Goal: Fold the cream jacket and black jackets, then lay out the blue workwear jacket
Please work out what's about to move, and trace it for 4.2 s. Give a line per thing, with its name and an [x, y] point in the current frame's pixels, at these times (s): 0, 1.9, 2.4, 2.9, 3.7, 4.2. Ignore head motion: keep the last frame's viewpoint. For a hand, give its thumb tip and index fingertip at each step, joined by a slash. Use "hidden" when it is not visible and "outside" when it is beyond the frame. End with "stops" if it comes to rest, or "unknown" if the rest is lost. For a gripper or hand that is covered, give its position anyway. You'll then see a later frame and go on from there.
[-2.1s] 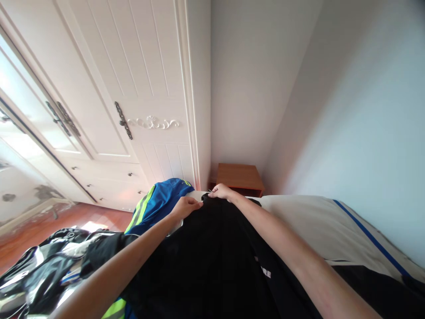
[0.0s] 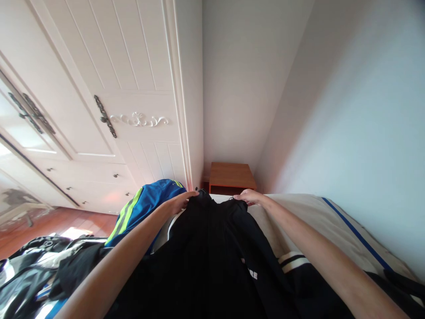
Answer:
black jacket with white sleeve stripes: [210, 264] [211, 265] [218, 260] [219, 261] [222, 260] [225, 262]
right hand: [232, 200]/[238, 201] [254, 214]/[252, 208] [248, 213]/[243, 209] unknown

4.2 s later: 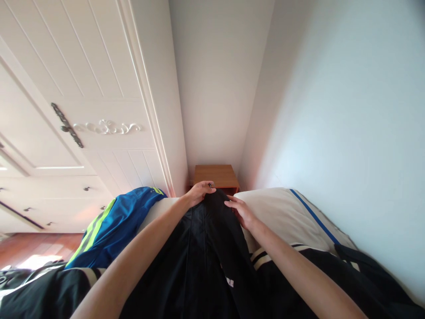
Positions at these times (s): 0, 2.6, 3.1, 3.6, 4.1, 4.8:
black jacket with white sleeve stripes: [199, 264] [188, 291] [180, 313] [203, 280] [201, 264] [196, 266]
left hand: [216, 191]/[213, 184] [114, 286]/[109, 286] [61, 255]/[34, 262] [135, 222]/[125, 217] [163, 193]/[162, 186] [180, 211]/[181, 205]
right hand: [224, 203]/[224, 198] [301, 264]/[296, 257] unknown

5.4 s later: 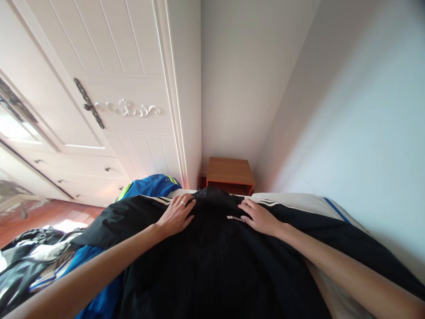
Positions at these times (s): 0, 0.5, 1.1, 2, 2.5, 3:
left hand: [194, 210]/[197, 202] [196, 199]/[185, 197] [193, 183]/[191, 184] [191, 196]/[187, 190] [168, 196]/[160, 200] [170, 182]/[164, 185]
right hand: [243, 209]/[238, 206] [233, 206]/[242, 207] [237, 189]/[238, 191] [251, 198]/[252, 201] [227, 199]/[218, 191] [216, 213]/[215, 197]

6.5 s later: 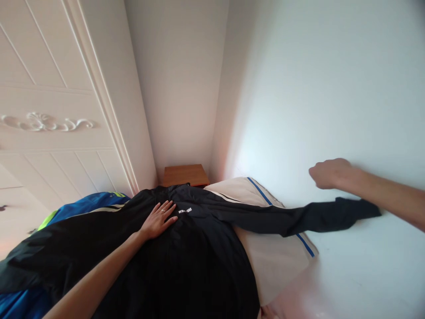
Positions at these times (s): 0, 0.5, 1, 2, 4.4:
black jacket with white sleeve stripes: [174, 257] [174, 257] [174, 256] [171, 247] [175, 239]
left hand: [176, 218]/[177, 205] [177, 218]/[177, 205] [176, 219]/[177, 205] [176, 221]/[177, 211] [185, 181]/[177, 189]

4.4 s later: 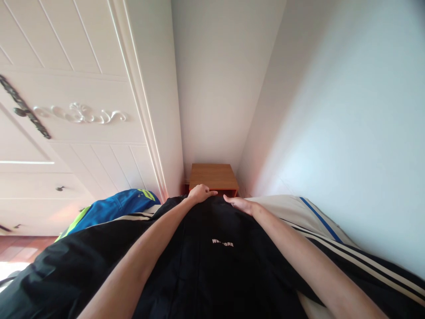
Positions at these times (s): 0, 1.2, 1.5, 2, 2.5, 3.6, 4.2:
black jacket with white sleeve stripes: [203, 273] [191, 290] [189, 292] [182, 283] [179, 297] outside [195, 289]
left hand: [218, 191]/[207, 199] [151, 216]/[145, 218] [135, 223]/[132, 219] [124, 210]/[121, 223] [76, 246]/[88, 225] [167, 237]/[171, 214] [180, 229]/[175, 210]
right hand: [222, 195]/[222, 212] [229, 205]/[230, 204] [178, 198]/[176, 193] [170, 194]/[172, 198] [166, 209]/[169, 198] [201, 233]/[201, 212] [219, 203]/[219, 197]

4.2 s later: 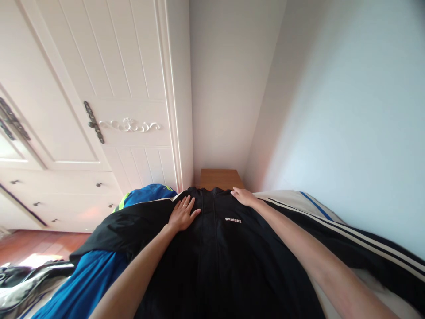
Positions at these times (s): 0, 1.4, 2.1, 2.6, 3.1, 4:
left hand: [199, 210]/[194, 198] [198, 185]/[192, 187] [191, 186]/[191, 187] [197, 183]/[191, 187] unknown
right hand: [229, 193]/[228, 190] [222, 190]/[227, 195] [227, 188]/[230, 192] [213, 189]/[218, 190] [219, 189]/[223, 193] [199, 195]/[198, 189]

